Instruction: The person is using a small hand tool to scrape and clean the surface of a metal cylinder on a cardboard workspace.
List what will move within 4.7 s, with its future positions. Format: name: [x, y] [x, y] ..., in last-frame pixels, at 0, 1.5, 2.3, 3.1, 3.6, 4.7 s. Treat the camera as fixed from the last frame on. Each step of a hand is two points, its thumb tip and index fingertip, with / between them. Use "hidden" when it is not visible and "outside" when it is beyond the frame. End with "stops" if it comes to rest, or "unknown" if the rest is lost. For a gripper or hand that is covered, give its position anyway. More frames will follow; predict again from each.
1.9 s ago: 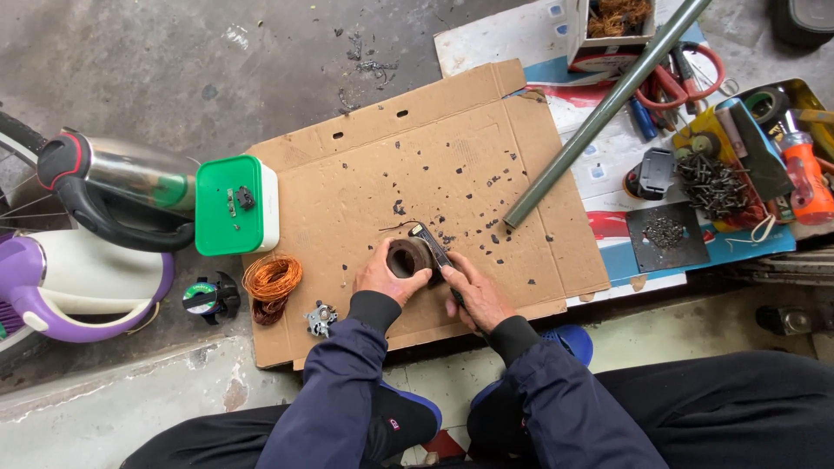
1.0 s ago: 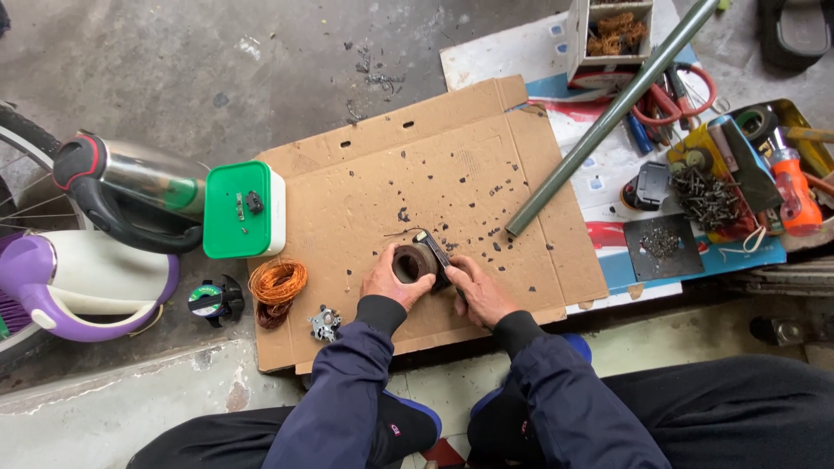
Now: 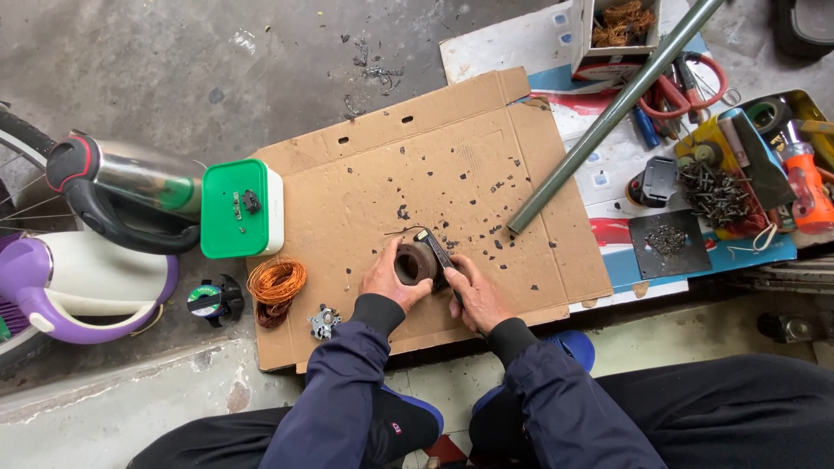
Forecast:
green-handled utility knife: [450, 276] [446, 278] [454, 286] [451, 281] [450, 278] [464, 288]

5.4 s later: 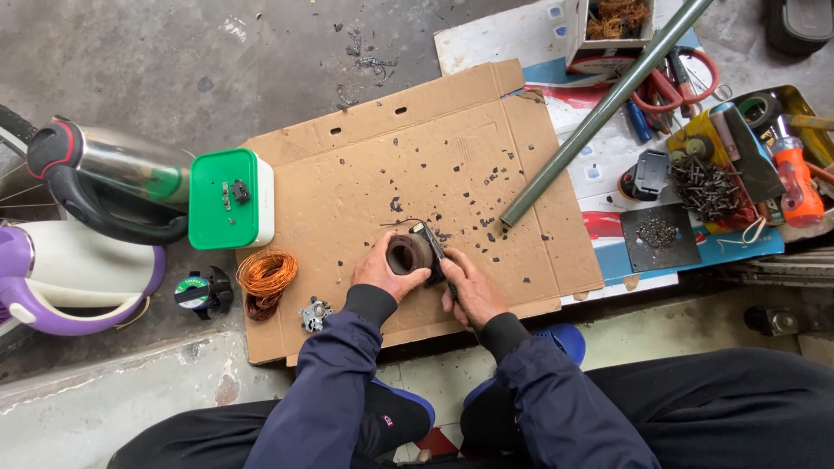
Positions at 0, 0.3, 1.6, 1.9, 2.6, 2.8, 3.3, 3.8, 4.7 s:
rusty brown metal cylinder: [408, 254] [408, 256] [396, 283] [391, 272] [413, 259] [412, 257] [413, 257] [417, 255] [400, 259]
green-handled utility knife: [447, 274] [448, 274] [479, 298] [469, 312] [442, 284] [443, 280] [447, 280] [450, 281] [462, 281]
left hand: [429, 273]/[395, 235] [430, 274]/[396, 235] [422, 303]/[380, 257] [410, 295]/[376, 250] [426, 284]/[408, 234] [428, 283]/[407, 234] [427, 282]/[408, 232] [428, 281]/[408, 231] [386, 274]/[366, 248]
right hand: [446, 262]/[446, 255] [444, 260]/[444, 254] [478, 260]/[459, 282] [464, 283]/[460, 277] [441, 274]/[449, 262] [445, 272]/[450, 260] [445, 267]/[447, 262] [449, 272]/[453, 263] [453, 274]/[460, 261]

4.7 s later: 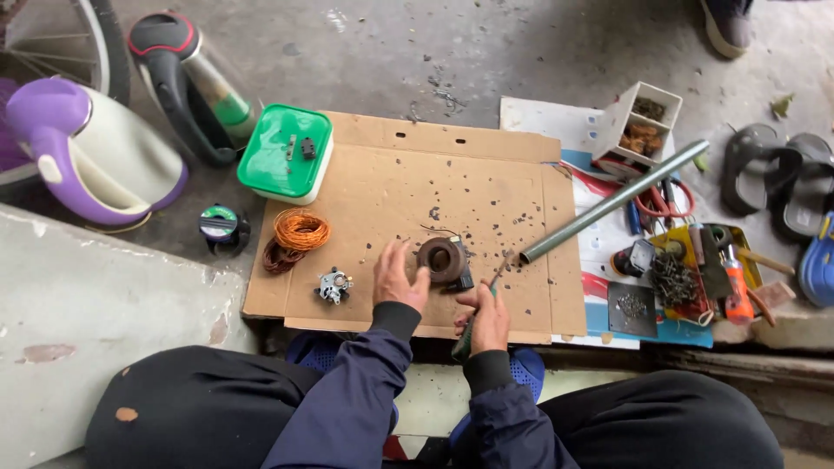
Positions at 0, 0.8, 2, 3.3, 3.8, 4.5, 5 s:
rusty brown metal cylinder: [440, 261] [409, 250] [414, 279] [445, 268] stops
green-handled utility knife: [486, 297] [481, 306] [445, 300] [472, 298] [469, 298] [475, 301] [486, 315]
left hand: [423, 270]/[412, 242] [425, 259]/[409, 257] [422, 264]/[392, 267] [469, 277]/[435, 246] [460, 292]/[436, 246] [460, 292]/[435, 247] [458, 295]/[433, 238]
right hand: [485, 287]/[486, 281] [491, 285]/[479, 284] [458, 273]/[439, 275] [483, 289]/[482, 286] [479, 291]/[477, 287] [484, 293]/[480, 288] [496, 297]/[491, 293]

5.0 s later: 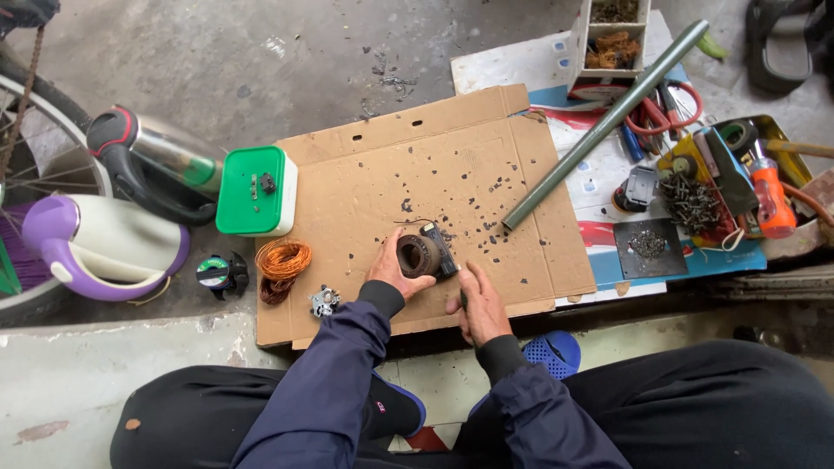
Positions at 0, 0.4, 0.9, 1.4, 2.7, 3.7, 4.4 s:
rusty brown metal cylinder: [417, 255] [398, 243] [383, 229] [384, 234] [393, 224] stops
green-handled utility knife: [463, 293] [458, 284] [415, 140] [462, 217] [405, 260] [414, 241] [436, 224]
left hand: [437, 278]/[403, 225] [415, 263]/[381, 226] [400, 242]/[363, 212] [369, 229]/[373, 224] [374, 237]/[373, 224] [385, 238]/[377, 224] [384, 237]/[376, 223]
right hand: [464, 273]/[469, 268] [452, 276]/[455, 269] [421, 162]/[412, 137] [446, 231]/[462, 209] [398, 268]/[411, 255] [406, 248]/[423, 236] [426, 231]/[444, 221]

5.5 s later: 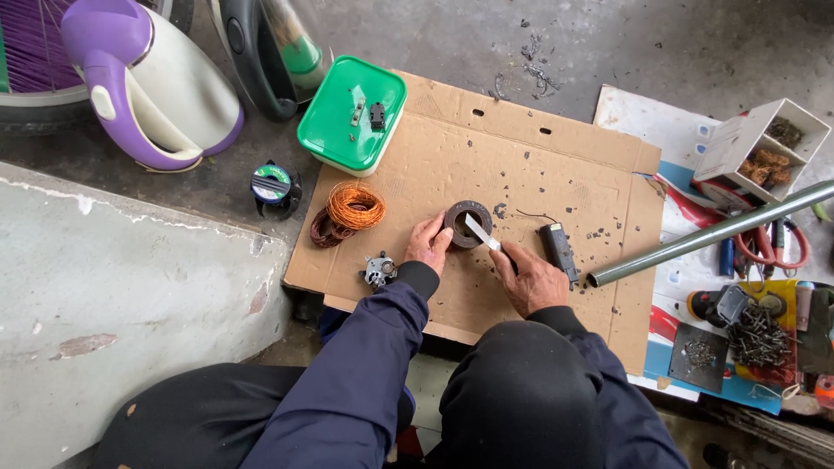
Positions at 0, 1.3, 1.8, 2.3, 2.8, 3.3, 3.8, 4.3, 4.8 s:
green-handled utility knife: [498, 248] [523, 250] [504, 250] [525, 285] [530, 291] [500, 270] stops
left hand: [451, 229]/[444, 210] [471, 255]/[454, 205] [478, 250]/[445, 208] [478, 254]/[447, 208] [470, 251]/[443, 206] [473, 260]/[446, 206] [471, 256]/[449, 209] [475, 256]/[448, 211] [478, 259]/[449, 203]
right hand: [493, 256]/[504, 246] [519, 255]/[530, 252] [501, 253]/[511, 250] [526, 295]/[513, 275] [533, 303]/[516, 313] [499, 278]/[505, 263] [494, 277]/[506, 255] [494, 276]/[506, 254] [501, 273]/[511, 254]

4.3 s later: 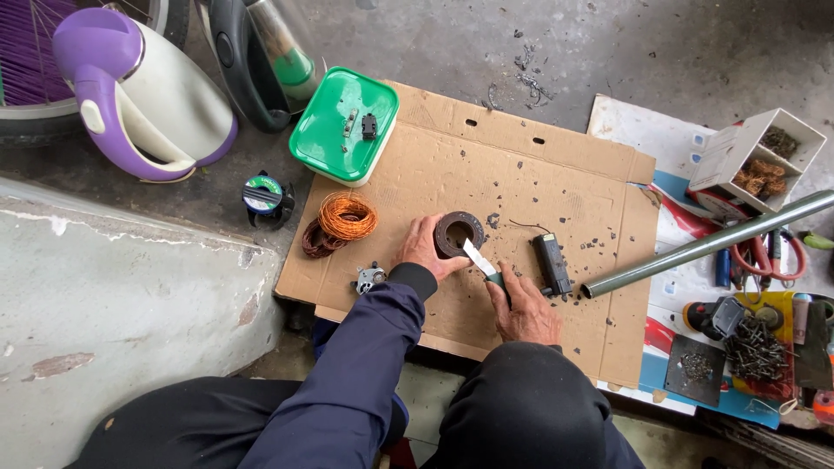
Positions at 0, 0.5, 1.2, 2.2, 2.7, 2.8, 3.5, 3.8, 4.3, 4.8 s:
green-handled utility knife: [495, 278] [497, 276] [509, 264] [509, 271] [498, 278] [500, 277] [505, 283] [494, 285] [500, 281] [502, 279]
right hand: [488, 285]/[501, 263] [495, 283]/[506, 263] [508, 271]/[518, 257] [506, 276]/[516, 267] [492, 290]/[505, 273] [493, 286]/[507, 271] [496, 286]/[507, 275] [488, 293]/[496, 275] [496, 287]/[506, 271] [494, 284]/[508, 268]

